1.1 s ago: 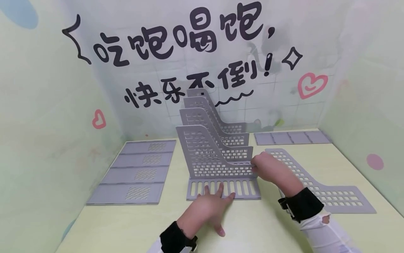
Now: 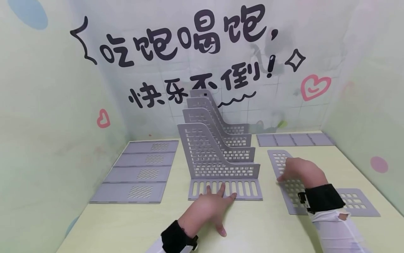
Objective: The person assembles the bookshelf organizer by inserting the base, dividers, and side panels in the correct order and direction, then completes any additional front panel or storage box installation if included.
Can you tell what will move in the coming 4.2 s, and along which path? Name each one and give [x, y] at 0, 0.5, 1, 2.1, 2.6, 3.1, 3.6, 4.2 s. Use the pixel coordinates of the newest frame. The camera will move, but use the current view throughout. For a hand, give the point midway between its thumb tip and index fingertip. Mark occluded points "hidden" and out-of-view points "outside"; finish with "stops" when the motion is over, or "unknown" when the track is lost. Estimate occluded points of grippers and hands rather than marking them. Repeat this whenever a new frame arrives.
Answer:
gray perforated side panel: [297, 193] [295, 193] [295, 192] [289, 169] [288, 171] [278, 174] [264, 177] [260, 173]
right hand: [277, 173] [282, 178] [284, 169] [292, 160] [290, 164] [279, 169] [265, 174] [266, 181]

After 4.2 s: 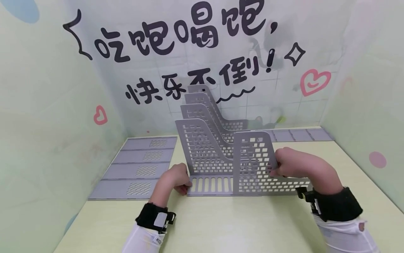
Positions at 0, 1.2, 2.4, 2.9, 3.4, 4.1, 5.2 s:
gray perforated divider: [206, 152] [206, 152] [205, 148] [201, 152] [219, 161] [246, 170] [251, 168]
gray perforated side panel: [259, 171] [207, 175] [202, 174] [197, 178] [225, 186] [258, 189] [266, 187]
gray organizer base with dividers: [217, 143] [217, 143] [215, 145] [210, 143] [222, 146] [250, 150] [254, 149]
wide gray four-section back panel: [138, 166] [138, 166] [138, 166] [138, 166] [138, 166] [139, 167] [163, 170]
right hand: [266, 177] [212, 178] [251, 162] [250, 149] [259, 132] [275, 124] [285, 126]

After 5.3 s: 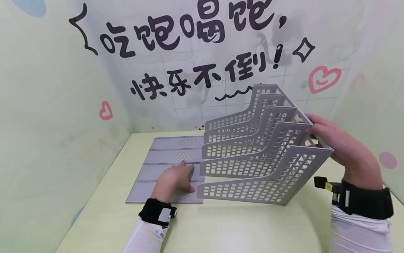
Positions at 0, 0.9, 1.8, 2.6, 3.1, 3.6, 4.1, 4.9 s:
gray perforated divider: [258, 165] [253, 168] [253, 169] [252, 168] [252, 169] stops
left hand: [188, 177] [193, 178] [196, 180] [198, 176] [198, 176] [188, 187] [192, 192] [190, 195]
right hand: [293, 124] [285, 122] stops

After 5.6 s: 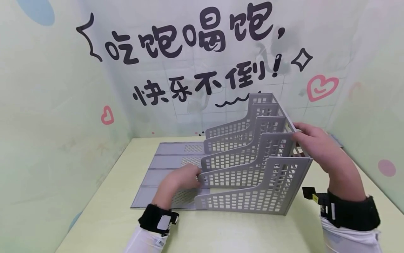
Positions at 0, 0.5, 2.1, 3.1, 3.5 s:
left hand: [194, 184] [197, 184] [196, 147] [200, 151] [200, 139]

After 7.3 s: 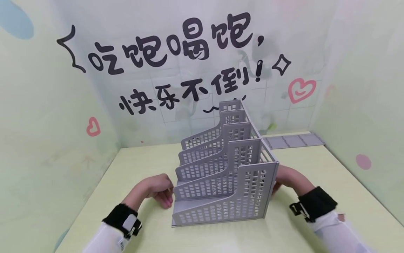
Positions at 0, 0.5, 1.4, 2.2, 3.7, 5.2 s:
gray perforated divider: [221, 183] [221, 184] [218, 178] [195, 182] stops
gray perforated side panel: [234, 204] [232, 204] [226, 201] [192, 218] stops
gray organizer base with dividers: [225, 167] [224, 166] [221, 163] [197, 174] stops
wide gray four-section back panel: [199, 200] [199, 201] [195, 193] [153, 186] [155, 172] [155, 172]
left hand: [167, 191] [169, 210] [165, 181] [158, 161] [172, 102] unknown
right hand: [253, 183] [250, 207] [258, 203] [242, 184] [239, 195] [262, 149]

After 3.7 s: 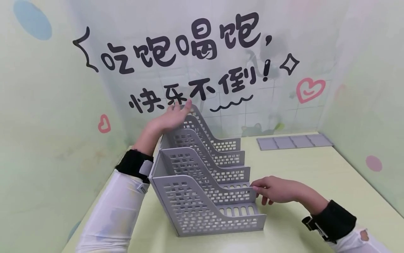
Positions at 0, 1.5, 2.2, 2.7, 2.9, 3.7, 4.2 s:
narrow gray front panel: [295, 142] [295, 142] [293, 166] [292, 187] [295, 186] [288, 181] [280, 148]
right hand: [246, 192] [269, 148] unknown

